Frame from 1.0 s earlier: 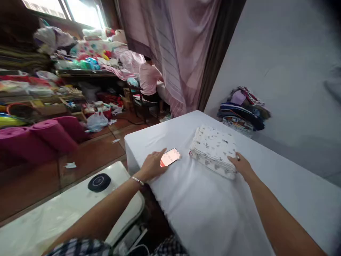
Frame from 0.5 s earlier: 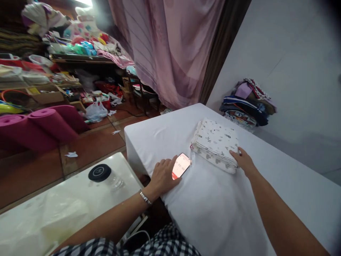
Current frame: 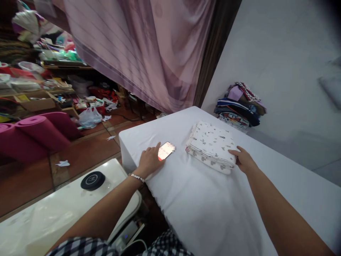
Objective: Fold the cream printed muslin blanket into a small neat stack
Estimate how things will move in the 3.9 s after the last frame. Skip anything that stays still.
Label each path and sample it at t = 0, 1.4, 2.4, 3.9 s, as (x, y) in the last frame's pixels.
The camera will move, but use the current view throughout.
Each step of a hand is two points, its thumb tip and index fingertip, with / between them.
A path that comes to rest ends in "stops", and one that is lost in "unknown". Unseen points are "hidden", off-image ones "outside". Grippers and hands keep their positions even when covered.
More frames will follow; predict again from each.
cream muslin cloth with mixed print: (213, 142) outside (246, 190) (338, 213)
folded cream cloth with spot print: (209, 161) (204, 128) (238, 152) (238, 152)
smartphone: (165, 151) (157, 149) stops
left hand: (162, 159)/(159, 142) (192, 122)/(186, 118) (229, 169)/(222, 165) (262, 107)/(255, 102)
right hand: (228, 150)/(235, 145) outside (287, 243)/(278, 231) unknown

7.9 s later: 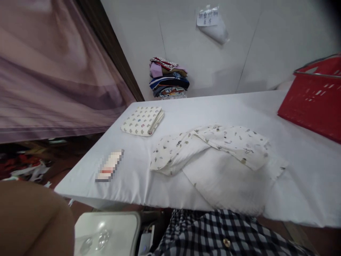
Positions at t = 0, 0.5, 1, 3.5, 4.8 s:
cream muslin cloth with mixed print: (218, 160) (218, 160) (210, 161) (212, 145) (208, 142)

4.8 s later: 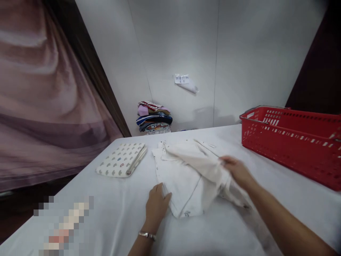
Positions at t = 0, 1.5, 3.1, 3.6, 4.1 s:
cream muslin cloth with mixed print: (194, 176) (206, 167) (186, 85) (216, 186) (201, 185)
left hand: (167, 192)/(162, 184) (170, 187)/(170, 187) unknown
right hand: (224, 167)/(219, 163) (250, 134)/(242, 134) (240, 149)/(240, 136) unknown

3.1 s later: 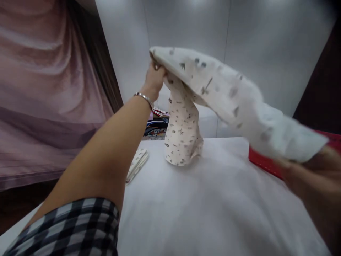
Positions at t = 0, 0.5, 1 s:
cream muslin cloth with mixed print: (205, 96) (230, 210) (213, 208)

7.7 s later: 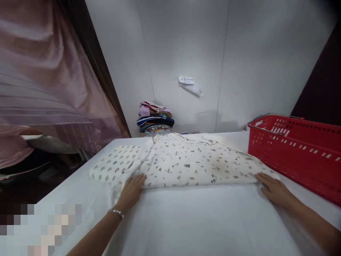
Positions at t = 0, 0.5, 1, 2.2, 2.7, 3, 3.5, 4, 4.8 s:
cream muslin cloth with mixed print: (192, 162) (195, 197) (190, 213) (183, 201) (183, 202) (180, 203) (180, 202) (185, 205) (183, 212)
left hand: (137, 190)/(147, 178) (104, 237)/(120, 223) unknown
right hand: (261, 188)/(254, 177) (314, 227)/(304, 223) (277, 195)/(267, 184) (232, 160)/(235, 161) (212, 167)/(210, 170) (216, 160)/(220, 165) (212, 156)/(215, 157) (213, 171)/(212, 174) (200, 191)/(200, 188)

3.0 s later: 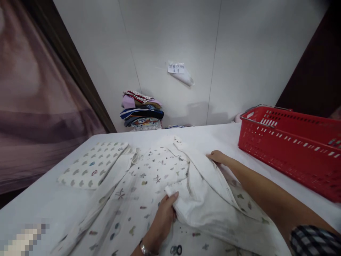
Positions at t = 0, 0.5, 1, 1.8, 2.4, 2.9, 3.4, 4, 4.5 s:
cream muslin cloth with mixed print: (170, 201) (171, 201) (175, 205) (173, 210) (170, 214) (172, 213) (171, 214) (171, 214) (177, 214)
left hand: (179, 192)/(183, 188) (181, 190)/(182, 188) (186, 187)/(186, 187) (177, 193)/(179, 194) (181, 201)/(178, 199) (183, 203)/(178, 211) (189, 208)/(189, 207) (190, 208)/(197, 204) (180, 171)/(183, 164)
right hand: (207, 155)/(211, 159) (203, 151)/(206, 152) (205, 170)/(203, 174) (191, 189)/(190, 186) (187, 199)/(181, 187) (186, 198)/(187, 202) (188, 199)/(191, 208) (188, 198)/(196, 204) (224, 150)/(228, 157)

